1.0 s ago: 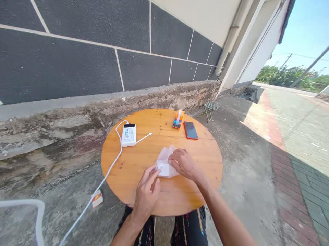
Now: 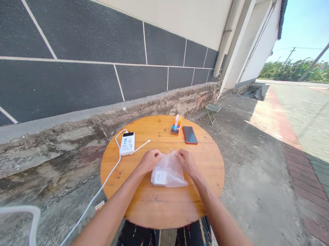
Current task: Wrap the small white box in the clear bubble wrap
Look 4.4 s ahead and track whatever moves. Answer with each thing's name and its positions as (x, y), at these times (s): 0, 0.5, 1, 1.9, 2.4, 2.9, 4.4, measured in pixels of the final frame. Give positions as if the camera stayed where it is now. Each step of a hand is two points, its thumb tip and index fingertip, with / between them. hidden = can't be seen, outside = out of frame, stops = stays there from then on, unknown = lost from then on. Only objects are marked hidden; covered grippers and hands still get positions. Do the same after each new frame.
clear bubble wrap sheet: (169, 171) (169, 168) (171, 167) (169, 173) (171, 174) (167, 183) (163, 177)
left hand: (161, 156)/(160, 160) (157, 165)/(153, 169) (147, 165)/(146, 170) (138, 183)/(137, 184) (155, 175)/(160, 176) (152, 196)/(154, 174) (157, 176)/(162, 167)
right hand: (177, 154)/(178, 159) (179, 155)/(179, 159) (181, 155)/(181, 158) (185, 153)/(183, 155) (187, 152)/(186, 151) (170, 177)/(168, 164) (168, 173)/(163, 165)

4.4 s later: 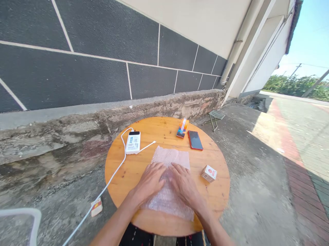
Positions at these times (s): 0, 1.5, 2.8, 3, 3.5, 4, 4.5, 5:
small white box with red logo: (209, 174) (209, 174) hidden (210, 175) (171, 174) (168, 173) stops
left hand: (164, 180)/(169, 171) (151, 176)/(157, 168) (151, 177)/(156, 167) (152, 179)/(155, 168) (152, 180)/(156, 169) (152, 179)/(155, 170) (150, 182)/(155, 173) (150, 184)/(156, 174)
right hand: (175, 178)/(170, 169) (194, 202)/(190, 197) unknown

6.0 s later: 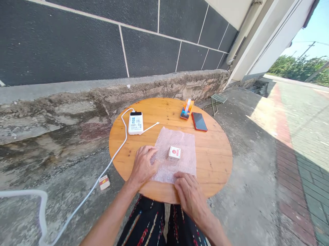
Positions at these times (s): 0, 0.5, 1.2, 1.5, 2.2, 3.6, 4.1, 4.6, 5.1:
small white box with red logo: (174, 153) (174, 153) (174, 153) (175, 154) (176, 153) (178, 159) (179, 160) stops
left hand: (154, 159)/(159, 152) (153, 159)/(158, 154) (153, 159)/(157, 156) (153, 159)/(158, 157) (165, 189)/(172, 187) (173, 154)/(176, 155) (173, 155)/(175, 157) (174, 156)/(180, 154) (172, 156)/(179, 153)
right hand: (178, 183)/(176, 188) (180, 186)/(177, 191) (192, 179)/(190, 177) (180, 163)/(179, 148) (181, 161)/(180, 146) (197, 162)/(195, 155) (223, 155)/(222, 149) (201, 168)/(199, 154) (197, 159)/(194, 151)

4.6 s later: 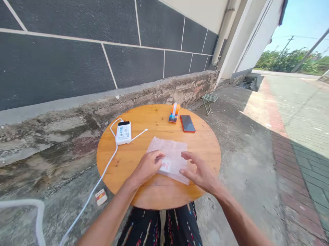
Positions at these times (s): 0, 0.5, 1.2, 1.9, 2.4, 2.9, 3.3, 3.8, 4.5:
left hand: (159, 161)/(166, 158) (157, 161)/(164, 158) (149, 166)/(151, 159) (143, 168)/(140, 176) (144, 170)/(139, 178) (145, 168)/(141, 176) (149, 165)/(147, 165) (155, 164)/(155, 163) (159, 172)/(165, 166)
right hand: (184, 169)/(183, 156) (181, 161)/(178, 153) (167, 171)/(161, 153) (174, 160)/(169, 152) (165, 171)/(165, 173) (165, 170)/(161, 167) (164, 170)/(161, 168) (164, 169)/(162, 168) (167, 169)/(164, 158)

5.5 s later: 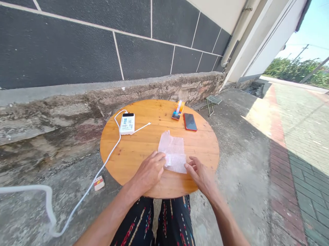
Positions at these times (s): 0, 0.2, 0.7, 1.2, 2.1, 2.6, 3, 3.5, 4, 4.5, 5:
clear bubble wrap sheet: (172, 152) (173, 152) (171, 153) (171, 153) (165, 151) (164, 148) (165, 146) (165, 150) stops
left hand: (160, 165)/(166, 168) (157, 167)/(166, 169) (160, 163)/(166, 167) (161, 163)/(167, 166) (160, 164)/(167, 163) (161, 161)/(164, 157) (163, 157)/(165, 157) (162, 159)/(165, 161) (163, 159)/(168, 160) (163, 161)/(168, 161) (163, 162)/(168, 162)
right hand: (187, 163)/(188, 158) (181, 162)/(185, 155) (184, 165)/(183, 168) (178, 161)/(184, 153) (173, 163)/(169, 152) (169, 165)/(164, 147) (168, 164)/(164, 147) (169, 151)/(164, 149) (169, 152)/(164, 150) (169, 172)/(169, 153) (170, 173)/(167, 154)

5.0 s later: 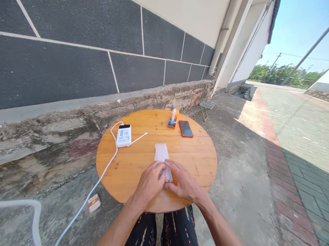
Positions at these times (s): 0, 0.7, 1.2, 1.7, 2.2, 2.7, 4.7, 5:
small white box with red logo: (165, 175) (163, 173) (161, 164) (162, 173) (163, 174) (163, 169) stops
left hand: (161, 172)/(166, 172) (162, 165)/(163, 168) (159, 155)/(156, 163) (160, 155)/(157, 162) (160, 155)/(157, 160) (156, 160)/(154, 163) (158, 173)/(159, 161) (157, 174)/(161, 162)
right hand: (168, 183)/(164, 163) (169, 173)/(162, 165) (164, 164)/(161, 158) (167, 176)/(162, 168) (168, 177)/(162, 169) (166, 173)/(163, 168) (170, 191)/(166, 183) (165, 150)/(163, 153)

